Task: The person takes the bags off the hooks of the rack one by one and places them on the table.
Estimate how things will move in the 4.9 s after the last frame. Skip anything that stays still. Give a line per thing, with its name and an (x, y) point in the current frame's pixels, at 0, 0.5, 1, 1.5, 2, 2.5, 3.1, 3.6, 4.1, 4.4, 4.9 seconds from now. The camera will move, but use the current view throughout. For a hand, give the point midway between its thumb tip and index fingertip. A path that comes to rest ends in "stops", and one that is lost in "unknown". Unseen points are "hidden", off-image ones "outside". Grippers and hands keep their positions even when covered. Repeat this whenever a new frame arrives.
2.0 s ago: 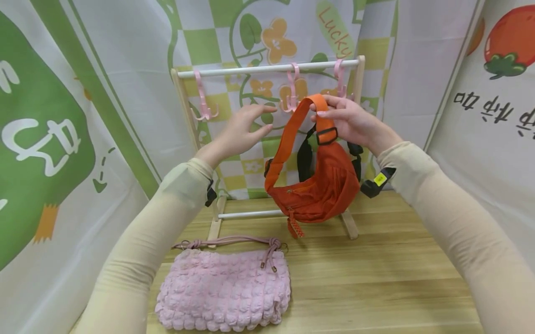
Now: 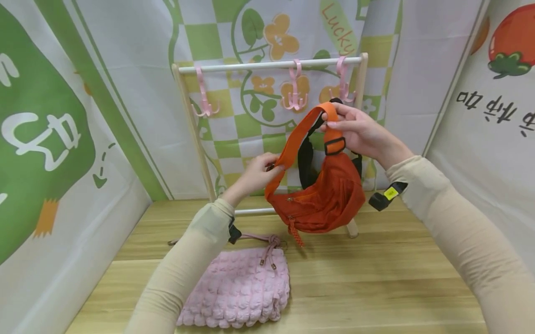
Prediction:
orange waist bag: (322, 199) (319, 199) (317, 200) (314, 202) (310, 205) (308, 204) (308, 199) (311, 194) stops
left hand: (279, 166) (273, 163) (269, 156) (266, 152) (261, 152) (256, 149) (256, 147) (255, 146) (253, 147) stops
right hand: (316, 118) (322, 118) (331, 124) (336, 134) (337, 145) (336, 145) (343, 142) (348, 141) (350, 142) (354, 140) (356, 143)

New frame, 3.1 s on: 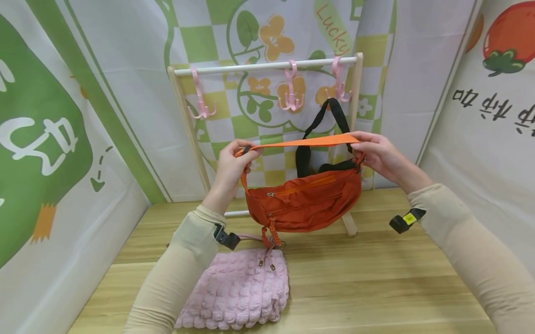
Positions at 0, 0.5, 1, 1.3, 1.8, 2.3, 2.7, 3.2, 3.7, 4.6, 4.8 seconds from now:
left hand: (252, 148) (251, 147) (250, 148) (249, 147) (248, 150) (247, 152) (244, 154) (240, 156) (236, 160) stops
right hand: (339, 142) (344, 140) (346, 142) (349, 140) (351, 142) (363, 143) (364, 146) (359, 146) (357, 150) (358, 157) (359, 161)

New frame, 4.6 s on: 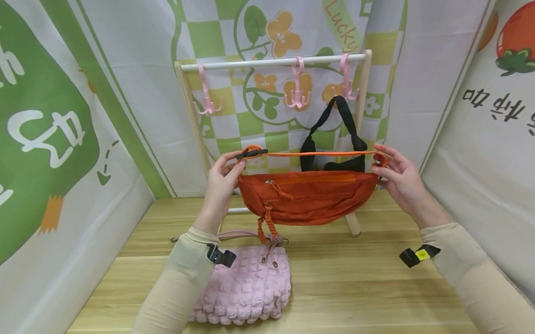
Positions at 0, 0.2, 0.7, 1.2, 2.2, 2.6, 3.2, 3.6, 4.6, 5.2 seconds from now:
orange waist bag: (308, 197) (308, 198) (311, 206) (316, 216) (323, 232) (328, 239) (331, 247) (332, 259) (334, 267) (334, 270)
left hand: (238, 157) (238, 158) (242, 164) (246, 175) (256, 194) (261, 202) (265, 217) (267, 220) (269, 226) (269, 234)
right hand: (364, 156) (365, 160) (369, 168) (370, 174) (370, 188) (372, 195) (373, 203) (372, 214) (371, 227) (370, 229)

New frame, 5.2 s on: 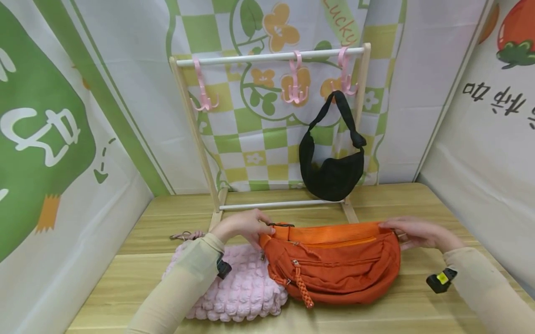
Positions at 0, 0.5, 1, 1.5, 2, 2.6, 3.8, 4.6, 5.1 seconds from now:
left hand: (267, 231) (268, 230) (270, 231) (269, 235) (269, 236) (270, 233) (267, 225) (265, 203) (265, 187)
right hand: (369, 225) (368, 229) (368, 231) (369, 231) (368, 233) (368, 235) (376, 228) (379, 207) (378, 186)

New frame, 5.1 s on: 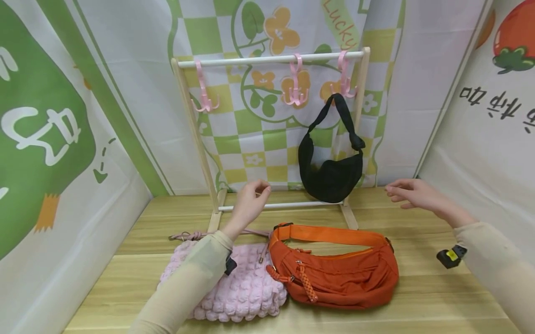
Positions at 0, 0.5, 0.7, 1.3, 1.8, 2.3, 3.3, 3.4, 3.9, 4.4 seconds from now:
left hand: (264, 188) (267, 184) (269, 183) (275, 182) (278, 180) (282, 176) (284, 167) (284, 166) (283, 162) (282, 159)
right hand: (376, 188) (372, 179) (371, 175) (365, 162) (362, 147) (365, 141) (364, 121) (364, 119) (364, 113) (361, 105)

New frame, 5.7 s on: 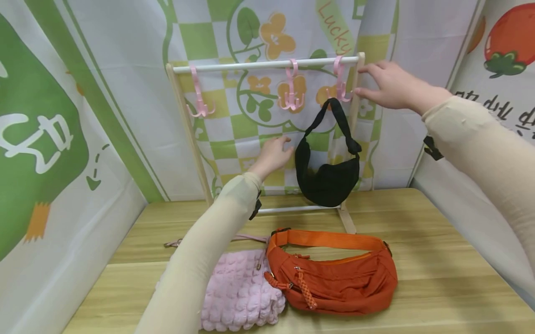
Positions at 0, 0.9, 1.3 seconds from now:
right hand: (349, 82) (345, 63) (339, 63)

